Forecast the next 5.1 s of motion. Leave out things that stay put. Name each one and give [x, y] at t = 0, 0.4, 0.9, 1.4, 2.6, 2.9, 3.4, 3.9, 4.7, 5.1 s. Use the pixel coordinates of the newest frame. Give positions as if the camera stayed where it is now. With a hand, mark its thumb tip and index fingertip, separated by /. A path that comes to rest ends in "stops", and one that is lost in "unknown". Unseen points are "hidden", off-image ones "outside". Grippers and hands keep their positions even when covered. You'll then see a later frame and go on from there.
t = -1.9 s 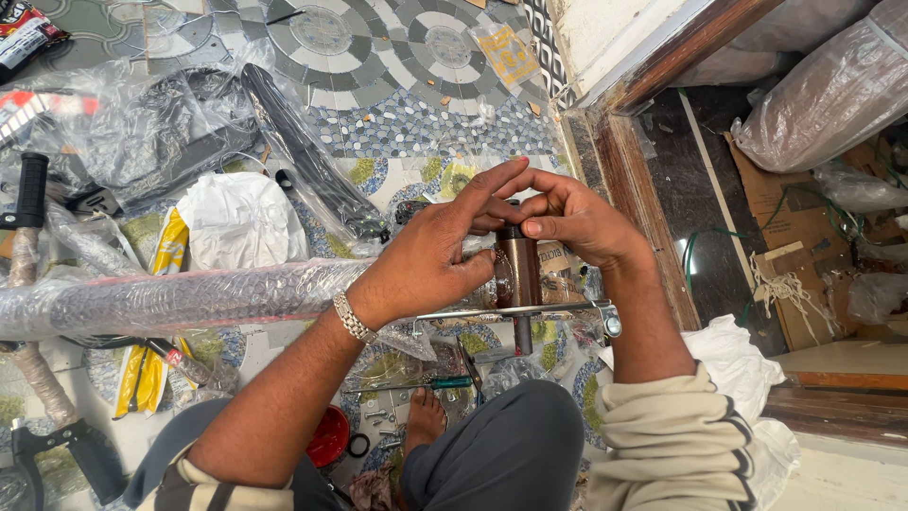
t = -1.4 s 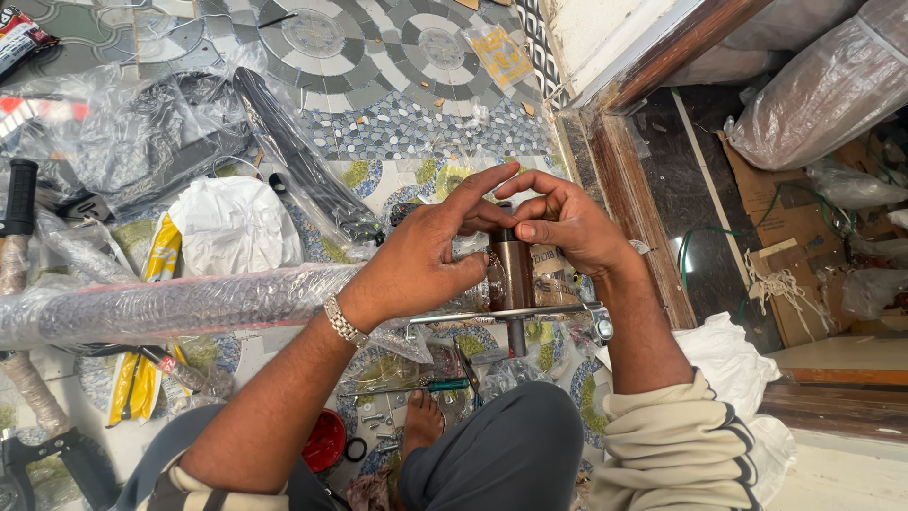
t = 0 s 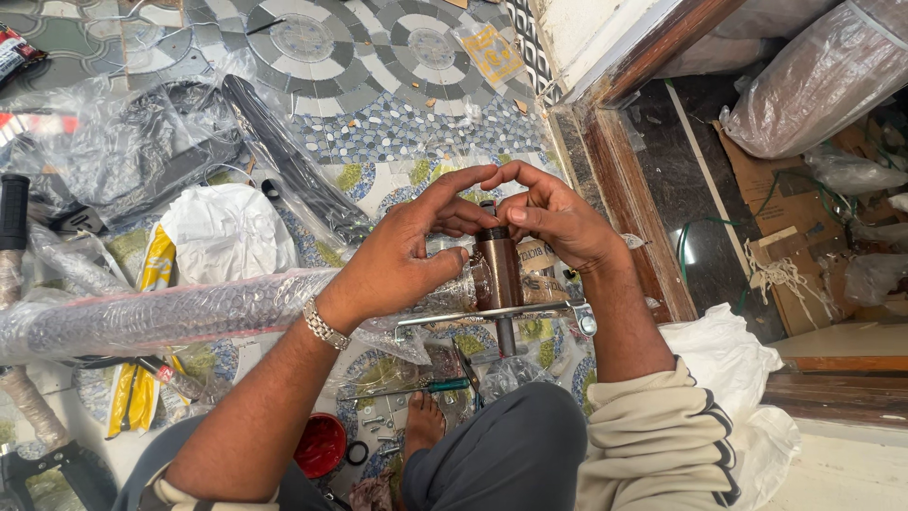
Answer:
left hand: [455, 262]/[488, 167] [455, 265]/[484, 169] [457, 260]/[487, 166] [456, 263]/[493, 172] [455, 268]/[492, 169] [456, 267]/[489, 167] [454, 266]/[493, 169] [456, 266]/[492, 172] [468, 247]/[485, 196] [477, 208]/[477, 176]
right hand: [512, 214]/[489, 184] [502, 228]/[479, 185] [506, 227]/[486, 187] [509, 222]/[492, 194] [506, 230]/[483, 184] [513, 225]/[481, 182] [506, 228]/[480, 192] [510, 229]/[479, 182] [507, 229]/[488, 180] [498, 230]/[484, 180]

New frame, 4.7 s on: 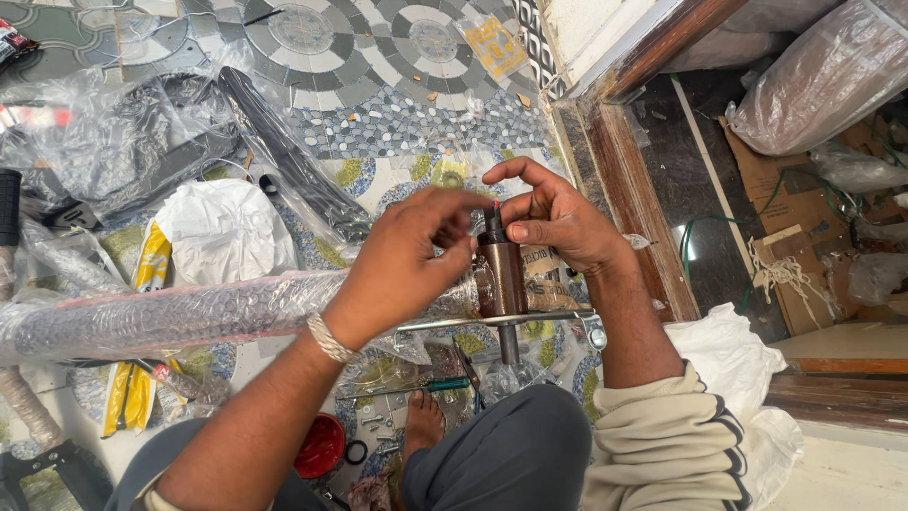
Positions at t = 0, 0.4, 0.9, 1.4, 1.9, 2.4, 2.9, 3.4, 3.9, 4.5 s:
black threaded bottom bracket cup: [494, 236] [485, 235] [477, 235] [476, 234] [476, 237] stops
left hand: [473, 249]/[491, 197] [482, 208]/[481, 174] [483, 221]/[472, 168] [473, 234]/[488, 167] [471, 236]/[505, 175] [467, 243]/[488, 235] [468, 242]/[501, 222] [492, 233]/[503, 213] [474, 239]/[468, 246] [472, 238]/[464, 246]
right hand: [512, 231]/[492, 179] [503, 231]/[489, 179] [492, 229]/[482, 183] [507, 201]/[507, 164] [520, 200]/[517, 171] [523, 201]/[519, 172] [525, 200]/[520, 173] [529, 197]/[522, 171] [512, 227]/[512, 203] [503, 228]/[501, 230]

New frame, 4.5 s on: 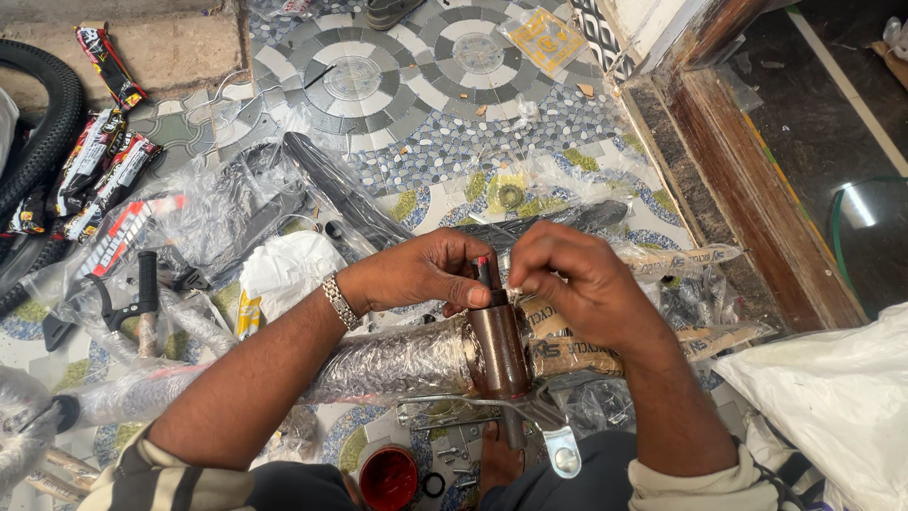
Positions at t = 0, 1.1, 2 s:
left hand: [482, 297]/[483, 301] [496, 288]/[494, 295] [470, 308]/[513, 216]
right hand: [520, 280]/[518, 283] [536, 241]/[532, 218] [539, 240]/[535, 214]

